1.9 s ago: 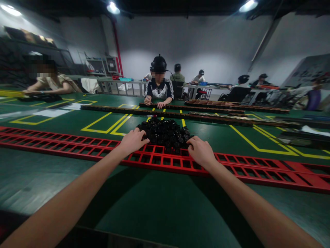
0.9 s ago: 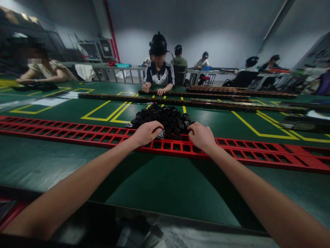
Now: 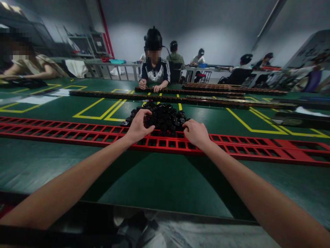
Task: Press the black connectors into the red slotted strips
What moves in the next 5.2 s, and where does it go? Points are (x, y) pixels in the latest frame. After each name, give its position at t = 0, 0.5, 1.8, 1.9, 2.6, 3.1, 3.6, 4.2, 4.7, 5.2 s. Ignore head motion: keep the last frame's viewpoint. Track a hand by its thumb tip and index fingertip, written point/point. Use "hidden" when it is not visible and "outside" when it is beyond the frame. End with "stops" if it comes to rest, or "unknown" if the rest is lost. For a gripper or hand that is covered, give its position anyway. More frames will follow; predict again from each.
left hand: (152, 125)/(152, 115) (149, 129)/(162, 128) (156, 135)/(164, 129) (156, 135)/(164, 129) (155, 130)/(159, 131) (156, 133)/(161, 130) (158, 134)/(161, 130) (158, 134)/(161, 131) (158, 134)/(161, 131) (160, 136)/(168, 134)

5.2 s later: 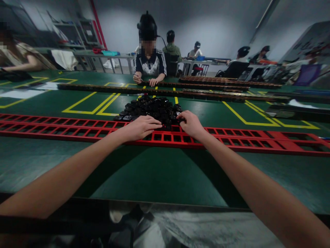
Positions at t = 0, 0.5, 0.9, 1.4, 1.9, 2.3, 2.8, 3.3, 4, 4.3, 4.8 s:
small black connector: (182, 120) (183, 122) (182, 121) (178, 123) (177, 126) (178, 126) (177, 127) (175, 127) hidden hidden hidden
left hand: (155, 131)/(163, 128) (162, 135)/(164, 127) (162, 139)/(168, 130) (161, 140)/(168, 131) (161, 139)/(167, 129) (156, 127)/(158, 124) (155, 130)/(159, 127) stops
right hand: (183, 122)/(176, 120) (181, 122)/(180, 121) (179, 123)/(180, 121) (171, 128)/(173, 121) (171, 131)/(172, 125) (171, 131)/(172, 125) (174, 125)/(171, 127) (179, 125)/(172, 127) (166, 131)/(169, 129) (166, 130)/(169, 129) (167, 130)/(171, 131)

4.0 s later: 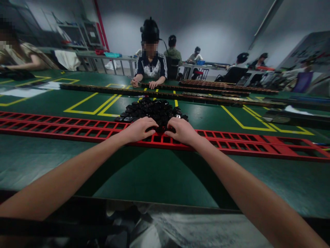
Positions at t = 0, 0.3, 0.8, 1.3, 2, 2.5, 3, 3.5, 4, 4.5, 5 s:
small black connector: hidden hidden hidden (188, 121) (184, 123) (184, 123) (182, 125) (186, 121) stops
right hand: (166, 133)/(169, 130) (166, 131)/(169, 130) (167, 132)/(171, 133) (185, 119)/(183, 122) (182, 124)/(179, 122) (181, 124)/(181, 125) (183, 124)/(176, 124) (182, 124)/(182, 119) (183, 121)/(180, 118) (185, 120)/(183, 118) (185, 120)/(181, 121)

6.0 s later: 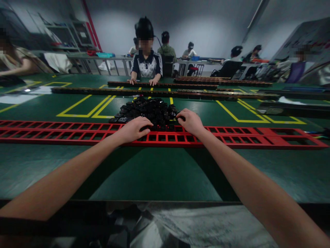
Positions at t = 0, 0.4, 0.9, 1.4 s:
small black connector: (181, 118) (182, 119) (180, 125) (180, 126)
right hand: (179, 118)/(176, 118) (179, 114)/(179, 118) (174, 122)/(176, 125) (175, 121)/(175, 123)

